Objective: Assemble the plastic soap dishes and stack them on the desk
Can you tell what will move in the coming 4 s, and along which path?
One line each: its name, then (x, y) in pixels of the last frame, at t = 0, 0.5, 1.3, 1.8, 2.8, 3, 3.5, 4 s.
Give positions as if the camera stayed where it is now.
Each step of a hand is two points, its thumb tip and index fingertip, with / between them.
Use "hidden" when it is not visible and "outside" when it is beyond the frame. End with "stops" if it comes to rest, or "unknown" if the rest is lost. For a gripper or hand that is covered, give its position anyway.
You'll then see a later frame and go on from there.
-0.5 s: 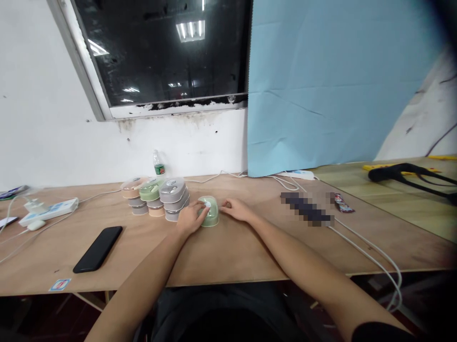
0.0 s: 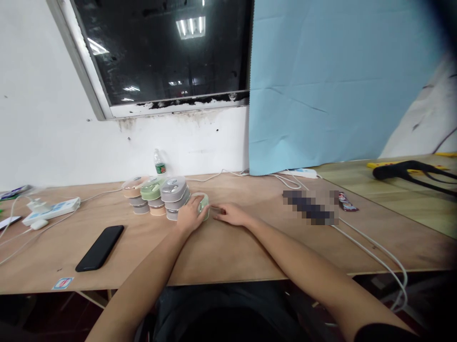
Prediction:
clear plastic soap dish lid: (201, 201) (198, 202) (198, 202) (200, 200) (206, 201) (206, 200) (207, 202) (214, 197)
left hand: (208, 206)/(205, 197) (241, 236)/(240, 212) (234, 234)/(237, 213) (209, 211)/(207, 202) (211, 215)/(204, 199) (212, 215)/(203, 198) (211, 211)/(204, 197) (214, 211)/(209, 194)
right hand: (215, 217)/(209, 206) (216, 214)/(211, 206) (219, 215)/(214, 207) (217, 214)/(216, 208) (218, 214)/(216, 208) (218, 214)/(216, 208) (218, 214)/(216, 208) (218, 208)/(216, 200)

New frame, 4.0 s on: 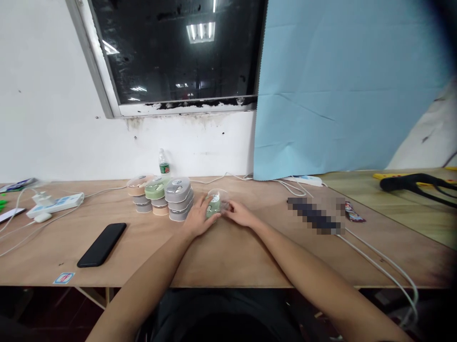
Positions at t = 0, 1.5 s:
clear plastic soap dish lid: (218, 199) (233, 201)

